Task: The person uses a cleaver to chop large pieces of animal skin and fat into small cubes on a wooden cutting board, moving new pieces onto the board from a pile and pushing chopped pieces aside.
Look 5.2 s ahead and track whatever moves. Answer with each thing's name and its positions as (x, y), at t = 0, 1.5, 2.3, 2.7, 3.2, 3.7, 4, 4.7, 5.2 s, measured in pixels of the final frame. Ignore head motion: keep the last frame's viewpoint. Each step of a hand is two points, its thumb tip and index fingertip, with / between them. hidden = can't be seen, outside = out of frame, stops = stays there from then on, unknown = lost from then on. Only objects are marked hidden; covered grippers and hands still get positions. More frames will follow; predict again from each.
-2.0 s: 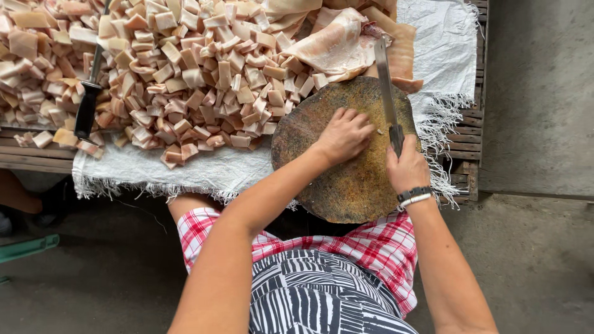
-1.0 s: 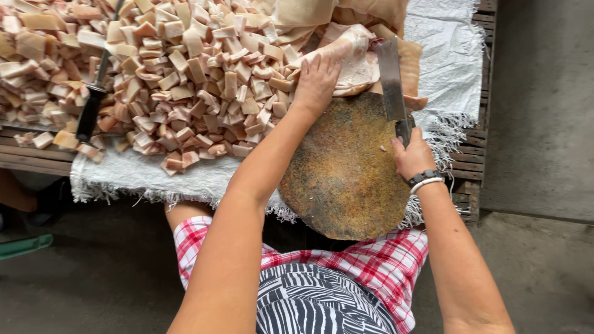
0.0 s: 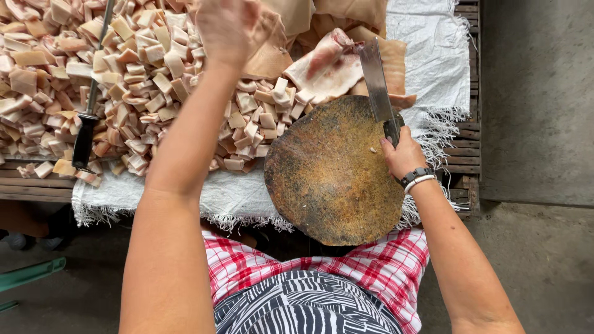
steel cleaver with black handle: (379, 91) (383, 96) (392, 88) (390, 94) (385, 95) (405, 93) (438, 117) (390, 142) (355, 176)
white fat slab with red streaks: (325, 69) (291, 93) (236, 114) stops
tan skin sheet with red markings: (265, 45) (243, 78) stops
pale rectangular skin slab: hidden (290, 12) outside outside outside (315, 97) (327, 170) (312, 173) (312, 182)
left hand: (253, 28)/(250, 31) (253, 73)/(250, 74) (318, 14)/outside (324, 10)/outside outside unknown
right hand: (382, 139)/(396, 138) (383, 142)/(396, 144) (388, 140)/(401, 143) (388, 141)/(400, 142) (385, 143)/(399, 139) (400, 135)/(408, 139) (421, 176)/(426, 179) (390, 215)/(403, 212) (365, 227)/(381, 222)

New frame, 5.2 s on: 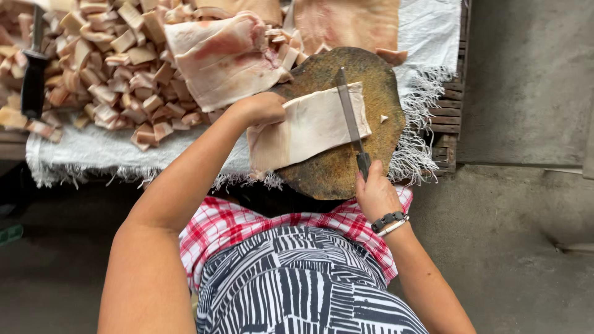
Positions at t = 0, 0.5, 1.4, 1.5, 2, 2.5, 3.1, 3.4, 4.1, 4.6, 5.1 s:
steel cleaver with black handle: (352, 121) (361, 130) (363, 148) (359, 143) (383, 101) (509, 99) (358, 132) (348, 113) (364, 149) (361, 101) (512, 74)
pale rectangular skin slab: (308, 128) (307, 125) (303, 133) (299, 136) (313, 127) (311, 128) (307, 139) (302, 142) (305, 150) (305, 141) (308, 121)
white fat strip with tan skin: hidden hidden (367, 96) (367, 96) (367, 96) (367, 96) (367, 96) (367, 96) (367, 96) (381, 95) (394, 94)
left hand: (276, 115)/(282, 113) (320, 118)/(313, 101) (323, 116)/(316, 107) (330, 124)/(325, 115) (337, 119)/(333, 88) (309, 133)/(292, 89) (325, 123)/(319, 99) (338, 131)/(341, 125) (325, 120)/(326, 122) (332, 115)/(328, 111) (293, 89)/(276, 55)
right hand: (361, 171)/(376, 166) (368, 182)/(380, 180) (372, 199)/(386, 196) (369, 192)/(382, 189) (383, 161)/(393, 159) (411, 160)/(429, 149) (373, 183)/(385, 178) (364, 170)/(378, 164) (382, 199)/(395, 196) (376, 154)/(386, 152) (422, 156)/(438, 147)

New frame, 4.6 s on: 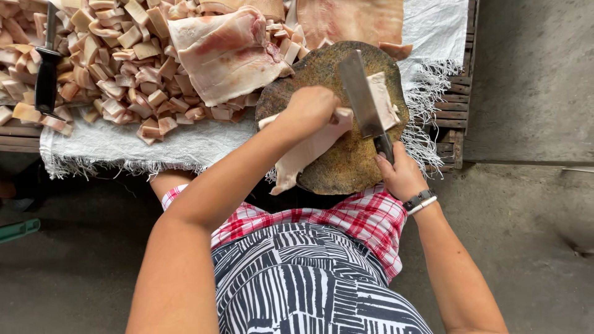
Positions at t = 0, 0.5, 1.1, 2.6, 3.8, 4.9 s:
steel cleaver with black handle: (364, 105) (516, 82) (347, 123) (380, 101) (353, 140) (371, 108)
pale rectangular skin slab: (306, 144) (310, 124) (310, 135) (328, 125) (323, 137) (316, 126)
white fat strip with tan skin: (383, 99) (399, 98) stops
white fat strip: (361, 106) (361, 106) (361, 106) (393, 100) (386, 96) (386, 96)
left hand: (334, 118)/(330, 114) (295, 92)/(279, 58) (322, 124)/(309, 88) (329, 105)/(322, 71) (324, 122)/(322, 107) (270, 69)/(271, 56)
right hand: (377, 158)/(388, 156) (424, 162)/(441, 153) (366, 180)/(383, 176) (381, 162)/(392, 163) (361, 195)/(376, 193) (365, 172)/(372, 164)

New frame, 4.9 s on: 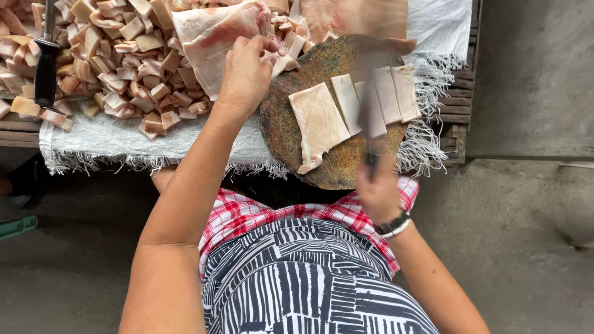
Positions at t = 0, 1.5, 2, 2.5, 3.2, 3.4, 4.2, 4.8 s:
steel cleaver with black handle: (373, 102) (345, 130) (355, 133) (354, 133) (376, 137) (364, 129) (287, 130) (294, 126)
pale rectangular skin slab: (317, 121) (292, 110) (290, 131) (300, 120) (326, 109) (323, 117) (303, 120) (306, 117)
left hand: (271, 62)/(272, 49) (280, 102)/(275, 87) (275, 143)/(266, 135) (290, 140)/(293, 119) (308, 93)/(313, 84) (287, 94)/(288, 89) (263, 110)/(258, 105) (270, 114)/(266, 110)
right hand: (366, 167)/(373, 159) (365, 183)/(377, 179) (365, 195)/(373, 190) (367, 195)/(376, 191) (371, 202)/(376, 201) (362, 199)/(368, 197) (318, 177)/(333, 169) (323, 175)/(338, 163)

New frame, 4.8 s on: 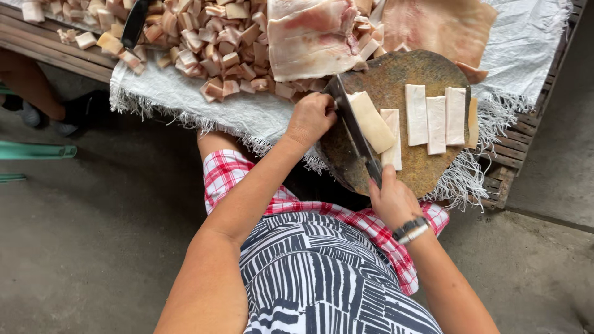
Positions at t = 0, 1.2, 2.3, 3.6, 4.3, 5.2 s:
steel cleaver with black handle: (353, 128) (393, 143) (466, 148) (410, 136) (439, 131) (388, 145)
pale rectangular skin slab: (370, 122) (356, 116) (390, 115) (391, 57) stops
white fat strip: (392, 141) (392, 141) (392, 141) (378, 135) (372, 128) (362, 138)
small ragged fat scrap: (329, 108) (219, 94) (180, 93) stops
left hand: (332, 111)/(329, 106) (224, 95)/(215, 88) (375, 97)/(377, 88) (347, 141)/(347, 133) (345, 140)/(344, 133) (334, 146)/(337, 135)
right hand: (371, 182)/(387, 174) (393, 206)/(398, 208) (440, 210)/(444, 212) (409, 196)/(419, 194) (421, 206)/(432, 206) (401, 202)/(415, 202)

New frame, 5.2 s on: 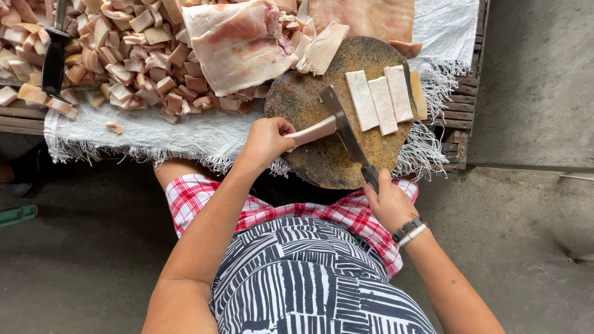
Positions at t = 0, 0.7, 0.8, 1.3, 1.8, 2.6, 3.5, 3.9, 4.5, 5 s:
steel cleaver with black handle: (345, 133) (347, 140) (351, 138) (345, 138) (341, 139) (362, 116) (337, 120) (435, 104) (342, 140) (390, 99)
white fat strip: (362, 100) (362, 100) (362, 100) (362, 100) (362, 100) (362, 100) (362, 100) (368, 104) (321, 55) (322, 119)
white fat strip: (313, 133) (322, 123) (318, 127) (318, 125) (318, 126) (320, 117) (328, 139) (335, 112) (345, 72) (345, 72)
left hand: (291, 144)/(292, 133) (303, 132)/(297, 121) (303, 132)/(297, 121) (308, 130)/(301, 121) (310, 129)/(303, 118) (318, 129)/(312, 114) (324, 138)/(323, 127) (366, 77)/(365, 60) (328, 70)/(319, 54) (302, 126)/(297, 118)
right hand: (367, 186)/(381, 184) (365, 189)/(377, 186) (366, 190)/(379, 187) (362, 192)/(376, 189) (361, 188)/(373, 184) (374, 185)/(384, 184) (354, 177)/(365, 178) (415, 179)/(421, 180) (363, 195)/(371, 195) (387, 179)/(398, 177)

